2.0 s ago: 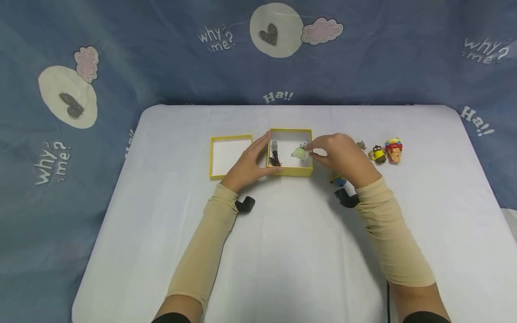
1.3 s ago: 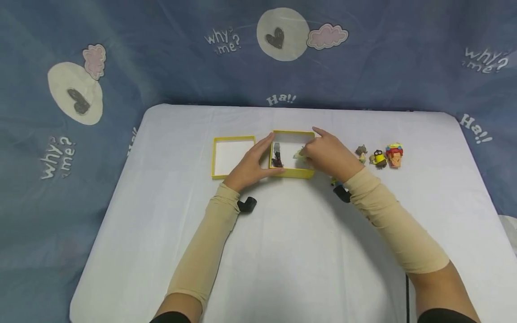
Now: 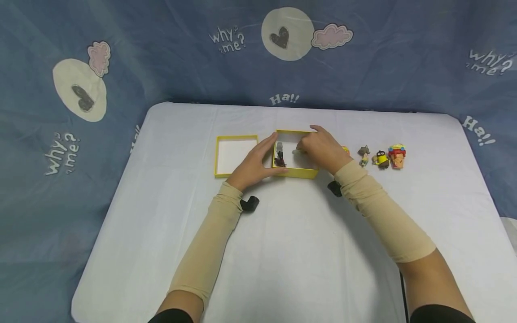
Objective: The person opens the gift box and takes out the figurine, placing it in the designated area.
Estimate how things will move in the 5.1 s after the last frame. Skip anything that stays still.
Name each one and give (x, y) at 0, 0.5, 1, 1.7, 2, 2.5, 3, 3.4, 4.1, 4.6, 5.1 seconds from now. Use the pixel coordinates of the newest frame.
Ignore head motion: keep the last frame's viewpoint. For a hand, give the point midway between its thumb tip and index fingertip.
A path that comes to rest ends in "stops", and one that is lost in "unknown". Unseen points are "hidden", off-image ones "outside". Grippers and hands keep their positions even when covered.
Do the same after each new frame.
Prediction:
pale green and grey cat figurine: (301, 148) (300, 148) (297, 149) (304, 144) (310, 144) (323, 146) (332, 154) (344, 159) (358, 174) (358, 181) (359, 181)
right hand: (294, 153) (293, 150) (291, 150) (299, 141) (306, 140) (318, 142) (328, 148) (341, 153) (355, 167) (356, 173) (356, 173)

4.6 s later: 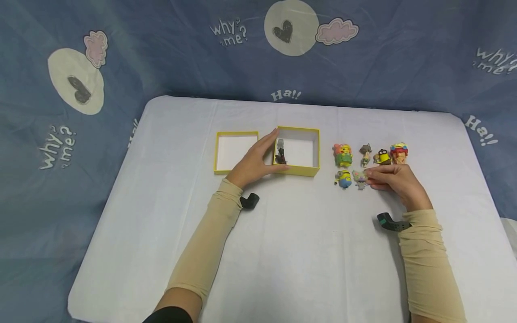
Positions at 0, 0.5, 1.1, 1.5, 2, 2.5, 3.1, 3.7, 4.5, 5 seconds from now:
right hand: (358, 172) (358, 172) (358, 174) (358, 175) (363, 170) (362, 163) (338, 164) (312, 161) (286, 160) (273, 163)

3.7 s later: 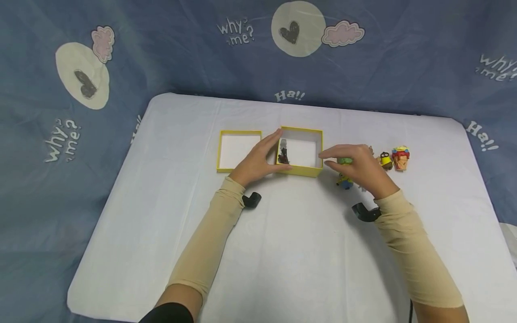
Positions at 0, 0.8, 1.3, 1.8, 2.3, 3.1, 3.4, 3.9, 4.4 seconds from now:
long dark-haired girl figurine: (284, 157) (284, 157) (284, 157) (283, 158) (284, 157) (285, 156) (287, 154) (290, 150) (293, 148)
right hand: (315, 162) (290, 160) (277, 163) (275, 162) (274, 160) (276, 160) (279, 157) (281, 152) (287, 149)

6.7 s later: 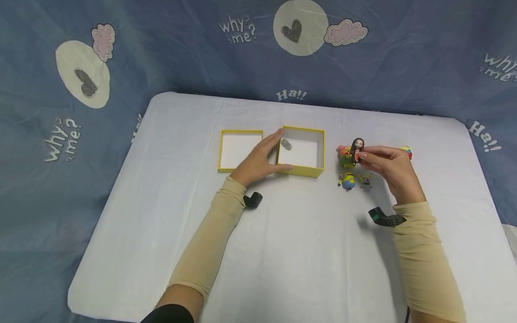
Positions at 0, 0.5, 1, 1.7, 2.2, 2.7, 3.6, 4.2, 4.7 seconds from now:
long dark-haired girl figurine: (357, 151) (369, 159) (377, 169) (383, 178) stops
right hand: (350, 153) (363, 161) (372, 171) (380, 180) (383, 181) (382, 180) (381, 182) (382, 180) (385, 174)

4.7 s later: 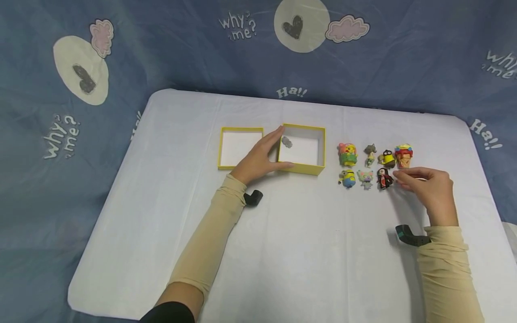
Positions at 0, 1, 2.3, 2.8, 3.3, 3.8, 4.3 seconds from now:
right hand: (385, 172) (353, 158) (303, 147) (289, 144) (280, 145) (277, 144) (275, 139)

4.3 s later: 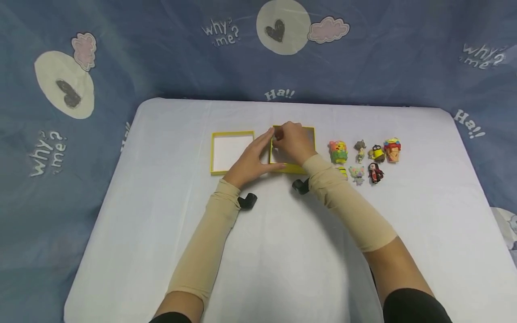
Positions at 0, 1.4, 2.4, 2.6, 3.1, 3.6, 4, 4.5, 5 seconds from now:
tiny grey and white figurine: (276, 141) (277, 139) (284, 138) (288, 136) (299, 137) (317, 139) (333, 143) (351, 147) (370, 157)
right hand: (265, 141) (269, 140) (275, 138) (279, 136) (290, 135) (308, 137) (325, 142) (342, 148) (360, 155)

